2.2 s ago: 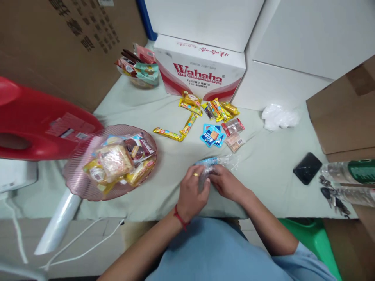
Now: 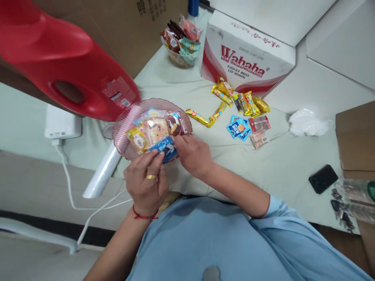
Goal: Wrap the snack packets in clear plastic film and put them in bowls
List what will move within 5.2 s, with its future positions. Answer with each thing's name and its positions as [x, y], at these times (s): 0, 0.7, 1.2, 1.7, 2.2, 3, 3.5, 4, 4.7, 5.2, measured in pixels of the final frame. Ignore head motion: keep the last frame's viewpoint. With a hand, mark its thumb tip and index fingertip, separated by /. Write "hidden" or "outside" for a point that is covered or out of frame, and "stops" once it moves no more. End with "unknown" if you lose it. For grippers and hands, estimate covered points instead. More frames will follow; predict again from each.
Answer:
blue cookie packet wrapped in film: [163, 148] [171, 147] stops
clear plastic film sheet: [305, 126] [305, 126] [284, 143] [256, 165] [251, 158] [242, 157] [242, 162] [241, 166] [246, 160] [243, 155]
left hand: [161, 168]/[164, 155] [202, 172]/[191, 185] [204, 173]/[197, 181] [251, 159]/[251, 156] [240, 157]/[231, 155] [238, 155]/[230, 156] [228, 155]/[222, 154] [238, 153]/[231, 154] [221, 140]/[212, 143] [223, 154]/[213, 152]
right hand: [174, 146]/[171, 147] [305, 139]/[303, 142] unknown

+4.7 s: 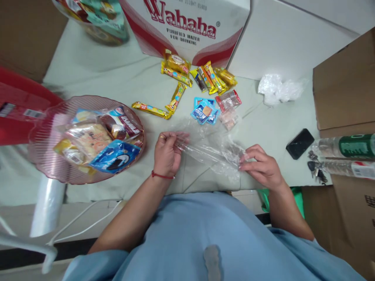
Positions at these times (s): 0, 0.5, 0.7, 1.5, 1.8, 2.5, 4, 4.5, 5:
clear plastic film sheet: [210, 150] [210, 143] [208, 145] [205, 147] [214, 149] [208, 156] [200, 156] [201, 142] [191, 143]
tan snack packet: [230, 119] [230, 119] [230, 119] [230, 119] [230, 119] [236, 121] [201, 151] [201, 151] [197, 149]
left hand: [179, 132]/[172, 137] [184, 149]/[174, 149] [176, 155]/[166, 157] [174, 176]/[177, 172] [192, 149]/[196, 139] [191, 161]/[190, 143] [171, 178]/[178, 175] [170, 145]/[170, 147] [179, 170]/[181, 159]
right hand: [243, 168]/[237, 170] [241, 140]/[238, 138] [234, 135]/[235, 136] [184, 176]/[174, 170] [191, 186]/[184, 180] [240, 128]/[234, 115] [232, 173]/[227, 171] [229, 132]/[226, 129] [201, 148]/[193, 145]

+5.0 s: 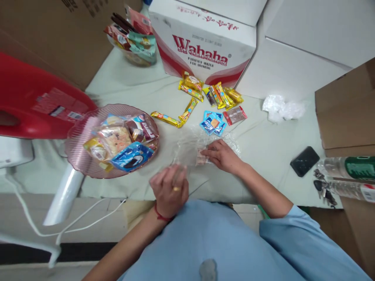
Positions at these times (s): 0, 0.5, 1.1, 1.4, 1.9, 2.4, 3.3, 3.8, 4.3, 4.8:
clear plastic film sheet: [198, 151] [205, 153] [200, 152] [202, 155] [212, 154] [208, 153] [138, 129] [71, 129] [93, 136] [93, 136]
tan snack packet: [203, 157] [206, 156] [203, 155] [202, 154] [208, 153] [208, 153] [134, 129] [71, 129] [92, 136] [92, 136]
left hand: [185, 174]/[189, 164] [197, 159]/[200, 150] [193, 156]/[196, 149] [184, 153]/[182, 147] [213, 171]/[218, 163] [209, 172]/[216, 166] [96, 188]/[91, 179] [108, 155]/[101, 147] [167, 181]/[170, 180] [181, 173]/[183, 171]
right hand: [207, 156]/[200, 153] [212, 139]/[208, 134] [208, 150]/[203, 152] [204, 166]/[196, 161] [222, 165]/[216, 162] [214, 155]/[212, 153] [144, 118]/[135, 111] [74, 149]/[72, 151] [260, 124]/[256, 124] [262, 108]/[265, 108]

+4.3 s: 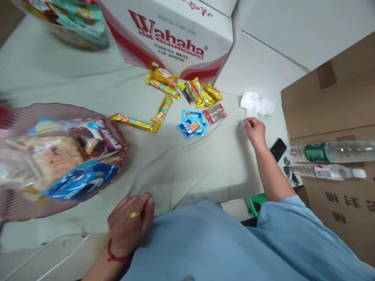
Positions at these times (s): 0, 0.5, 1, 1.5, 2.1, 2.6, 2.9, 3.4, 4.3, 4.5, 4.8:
clear plastic film sheet: [251, 104] [251, 102] [241, 120] [199, 154] [195, 163] [191, 159] [187, 153] [195, 167] [195, 169] [191, 172] [191, 171]
crumpled plastic film wad: hidden hidden [246, 121] [225, 145] [233, 119] stops
crumpled plastic film wad: hidden hidden hidden [203, 152] [207, 156] [245, 123] [249, 117] stops
left hand: [149, 198]/[152, 197] [165, 185]/[168, 182] [184, 174]/[187, 172] [203, 161]/[199, 148] [204, 166]/[195, 158] [190, 158]/[188, 157] [186, 155]/[193, 164] [173, 165]/[176, 171] [178, 162]/[169, 164] [183, 166]/[175, 167] [170, 164]/[162, 165]
right hand: [242, 123]/[238, 123] [242, 106]/[245, 106] [252, 127]/[253, 130] [236, 147]/[236, 150] [207, 161]/[207, 156] [233, 130]/[234, 121] [218, 147]/[215, 138] [205, 158]/[204, 154] [217, 148]/[217, 144] [196, 155]/[199, 145] [204, 152]/[206, 148]

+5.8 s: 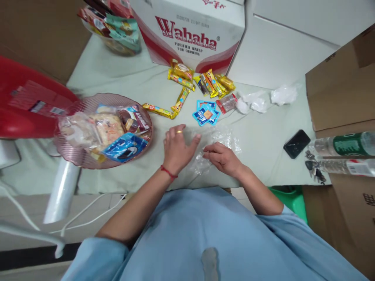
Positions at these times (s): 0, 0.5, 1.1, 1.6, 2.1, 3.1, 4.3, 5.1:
clear plastic film sheet: [212, 148] [204, 152] [196, 152] [199, 150] [209, 150] [214, 157] hidden [211, 155]
left hand: [199, 138]/[191, 134] [175, 137]/[173, 143] [164, 153]/[162, 156] [181, 174]/[178, 172] [196, 148]/[195, 134] [199, 157]/[199, 140] unknown
right hand: [208, 156]/[201, 159] [237, 167]/[228, 164] [213, 127]/[213, 129] [216, 122]/[215, 125] [230, 125]/[228, 127] [216, 119]/[211, 117] [211, 114]/[215, 104] [211, 111]/[209, 100]

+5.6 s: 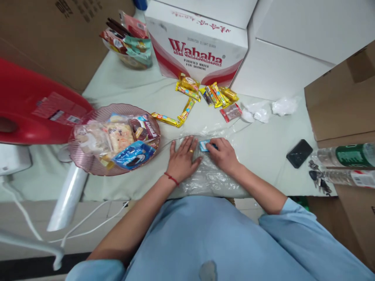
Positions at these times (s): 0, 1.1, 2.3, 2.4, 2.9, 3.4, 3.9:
stack of small blue snack packets: [207, 146] [208, 155] [208, 152] [207, 153] [207, 152] [206, 155] [206, 158]
left hand: [200, 157]/[198, 141] [192, 155]/[196, 143] stops
right hand: [209, 149]/[203, 148] [207, 161]/[207, 149] [205, 162]/[205, 147] [203, 164]/[203, 151] [203, 163]/[203, 146] [209, 164]/[204, 150] [210, 167]/[201, 154]

